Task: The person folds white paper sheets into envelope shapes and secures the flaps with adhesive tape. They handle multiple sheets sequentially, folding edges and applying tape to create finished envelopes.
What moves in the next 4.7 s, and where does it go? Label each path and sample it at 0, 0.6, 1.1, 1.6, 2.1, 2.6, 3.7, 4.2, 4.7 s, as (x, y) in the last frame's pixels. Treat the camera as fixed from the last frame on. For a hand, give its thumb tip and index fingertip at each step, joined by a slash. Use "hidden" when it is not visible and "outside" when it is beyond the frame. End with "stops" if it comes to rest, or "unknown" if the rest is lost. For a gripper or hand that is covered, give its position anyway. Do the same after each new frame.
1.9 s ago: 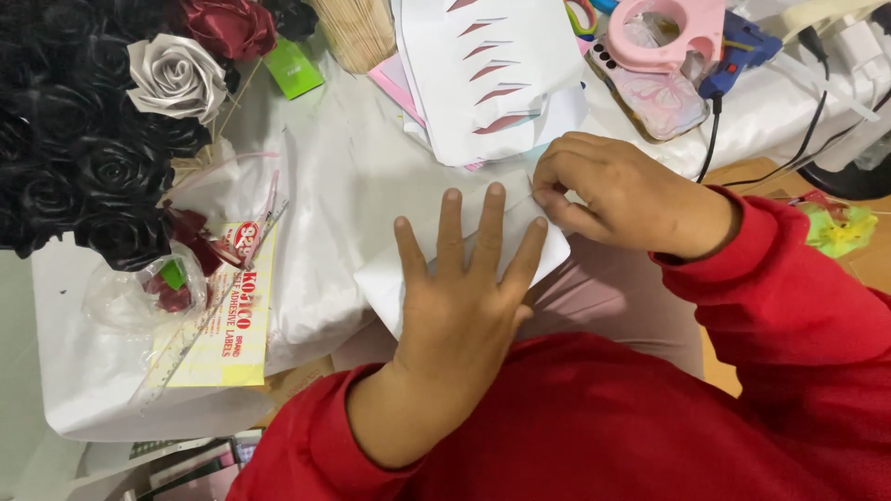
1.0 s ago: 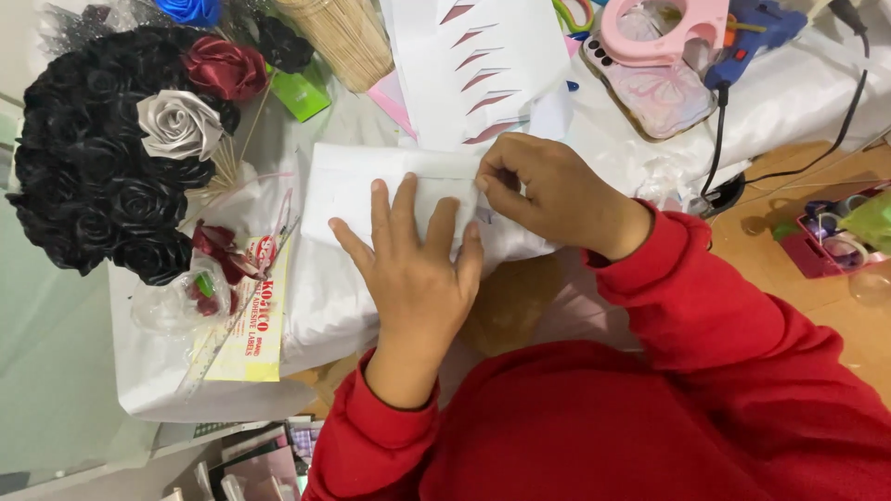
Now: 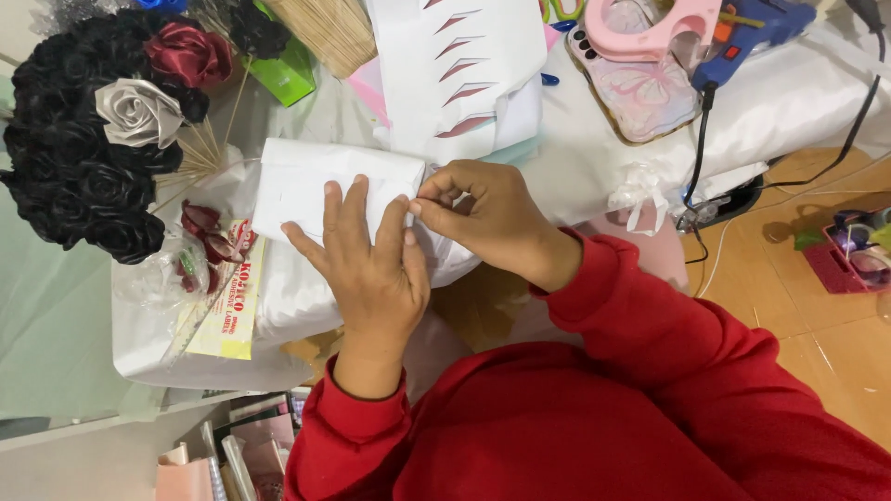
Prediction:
folded white paper envelope: (338, 196) (333, 205) (331, 206) (338, 212) (337, 213) (336, 209) (340, 209) (332, 215) (331, 214)
left hand: (401, 233)/(405, 199) (405, 246)/(410, 212) (412, 240)/(403, 215) (418, 243)/(409, 222) (417, 247)/(407, 222) (415, 237)/(408, 219) (418, 242)/(408, 221) (405, 243)/(401, 225) (401, 245)/(401, 229)
right hand: (416, 206)/(426, 216) (420, 204)/(426, 214) (425, 200)/(433, 213) (436, 206)/(443, 207) (433, 215)/(434, 219) (433, 201)/(439, 214) (443, 216)/(439, 211) (449, 196)/(471, 231) (449, 204)/(469, 237)

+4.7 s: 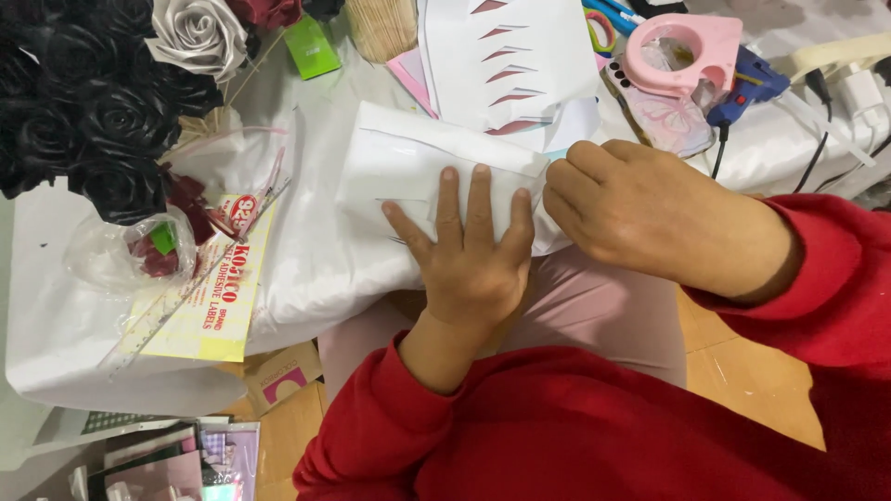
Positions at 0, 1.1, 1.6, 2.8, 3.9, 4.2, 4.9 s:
left hand: (517, 216)/(524, 197) (528, 201)/(528, 190) (507, 206)/(523, 165) (509, 202)/(522, 171) (510, 197)/(515, 168) (513, 205)/(518, 167) (529, 229)/(503, 176)
right hand: (577, 177)/(592, 210) (576, 202)/(579, 189) (558, 189)/(557, 162) (561, 153)/(549, 156) (620, 144)/(619, 164) (727, 125)/(713, 127) (737, 205)/(749, 183)

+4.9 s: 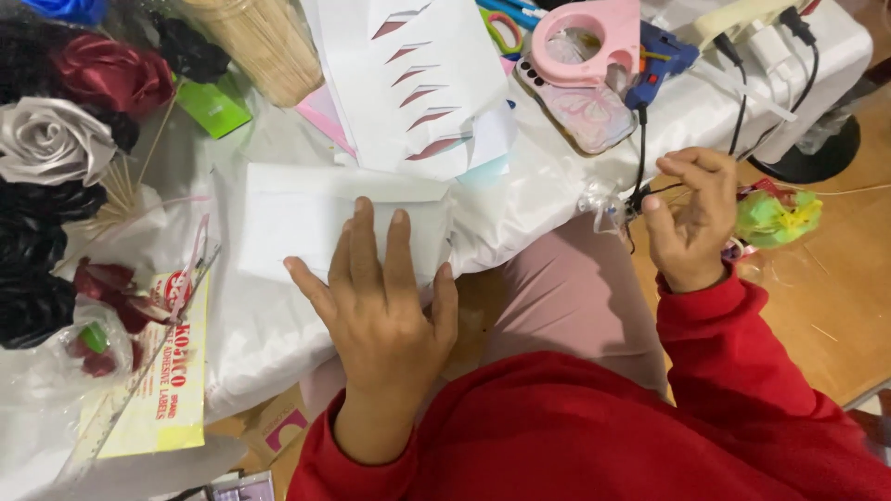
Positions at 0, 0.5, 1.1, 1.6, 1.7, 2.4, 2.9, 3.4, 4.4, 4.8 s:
folded white paper envelope: (345, 227) (352, 226) (361, 246) (363, 263) (357, 257) (366, 265) (371, 263) (365, 266) stops
left hand: (443, 264)/(402, 219) (427, 288)/(382, 247) (308, 251)/(234, 209) (392, 275)/(411, 259) (379, 270)/(402, 243) (442, 286)/(406, 247) (519, 298)/(404, 254) (505, 292)/(405, 250) (515, 283)/(406, 244) (499, 285)/(398, 243)
right hand: (655, 191)/(663, 165) (463, 223)/(458, 143) (447, 180)/(437, 174) (457, 218)/(430, 224) (469, 233)/(430, 229) (477, 281)/(467, 261) (471, 277)/(475, 271) (464, 274)/(475, 269) (451, 273)/(447, 265) (465, 274)/(460, 264)

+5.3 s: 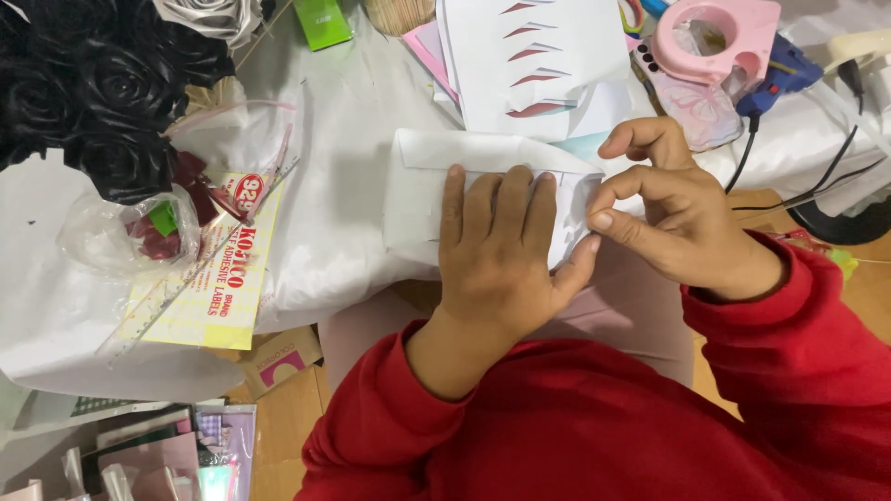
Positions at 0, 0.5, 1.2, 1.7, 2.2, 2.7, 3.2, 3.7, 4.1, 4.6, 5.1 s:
left hand: (591, 232)/(547, 181) (605, 235)/(556, 199) (620, 248)/(589, 228) (607, 248)/(601, 224) (589, 241)/(570, 256) (587, 243)/(567, 258) (581, 243)/(568, 262) (592, 234)/(572, 252) (595, 253)/(583, 239) (425, 240)/(388, 178) (408, 199)/(397, 157)
right hand: (594, 220)/(594, 212) (626, 216)/(626, 217) (588, 262)/(607, 238) (599, 242)/(599, 238) (603, 240)/(604, 234) (623, 221)/(630, 221) (718, 183)/(723, 193) (709, 200)/(699, 195) (594, 286)/(665, 190) (542, 273)/(572, 176) (565, 242)/(573, 177)

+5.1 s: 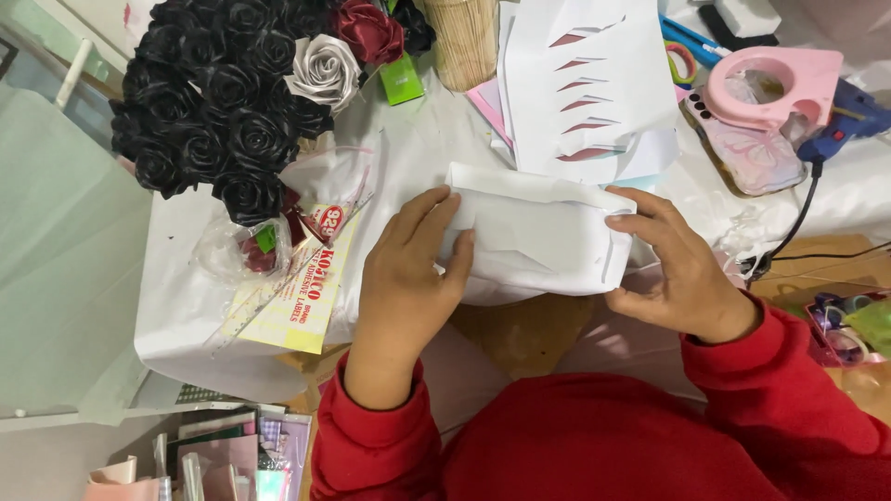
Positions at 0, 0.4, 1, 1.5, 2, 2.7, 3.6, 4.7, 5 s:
folded white paper envelope: (536, 231) (542, 243) (547, 249) (541, 245) (525, 239) (532, 241) stops
left hand: (463, 235)/(455, 200) (466, 239)/(464, 232) (460, 258)/(483, 231) (452, 250)/(472, 257) (431, 210)/(463, 245) (418, 197)/(450, 221) (429, 195)/(451, 218) (447, 204)/(448, 207) (446, 209)/(458, 215)
right hand: (608, 280)/(613, 220) (624, 289)/(630, 223) (533, 266)/(527, 197) (540, 270)/(519, 235) (512, 316)/(501, 222) (493, 310)/(482, 198) (491, 314)/(483, 204) (476, 184)/(488, 183) (474, 178)/(482, 183)

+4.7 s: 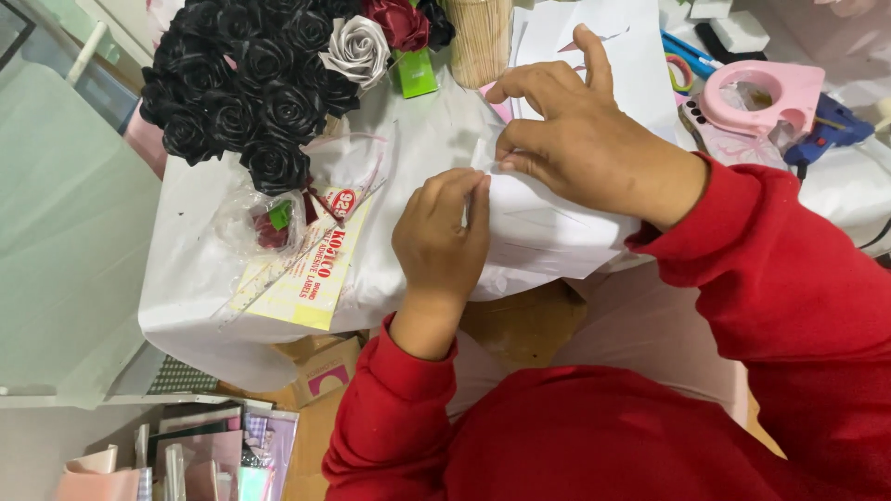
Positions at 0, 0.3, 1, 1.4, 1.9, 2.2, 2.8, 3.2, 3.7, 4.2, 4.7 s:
folded white paper envelope: (554, 213) (557, 210) (565, 200) (551, 190) (536, 198) (548, 216) (506, 240) (498, 237) (494, 240) (501, 227) (500, 229)
left hand: (478, 175)/(479, 179) (479, 178)/(490, 185) (481, 178)/(483, 179) (456, 165)/(460, 164) (444, 177)/(432, 169) (469, 198)/(452, 154) (405, 191)/(446, 176) (406, 196)/(361, 168) (476, 175)/(433, 134) (574, 261)/(563, 208) (580, 259)/(565, 213)
right hand: (503, 161)/(515, 160) (502, 155)/(509, 160) (650, 72)/(660, 55) (789, 194)/(797, 208) (727, 239)/(747, 221) (595, 275)/(640, 192) (583, 291)/(606, 191) (564, 246)/(574, 177) (561, 222)/(559, 201) (562, 205)/(561, 174) (563, 194)/(570, 186)

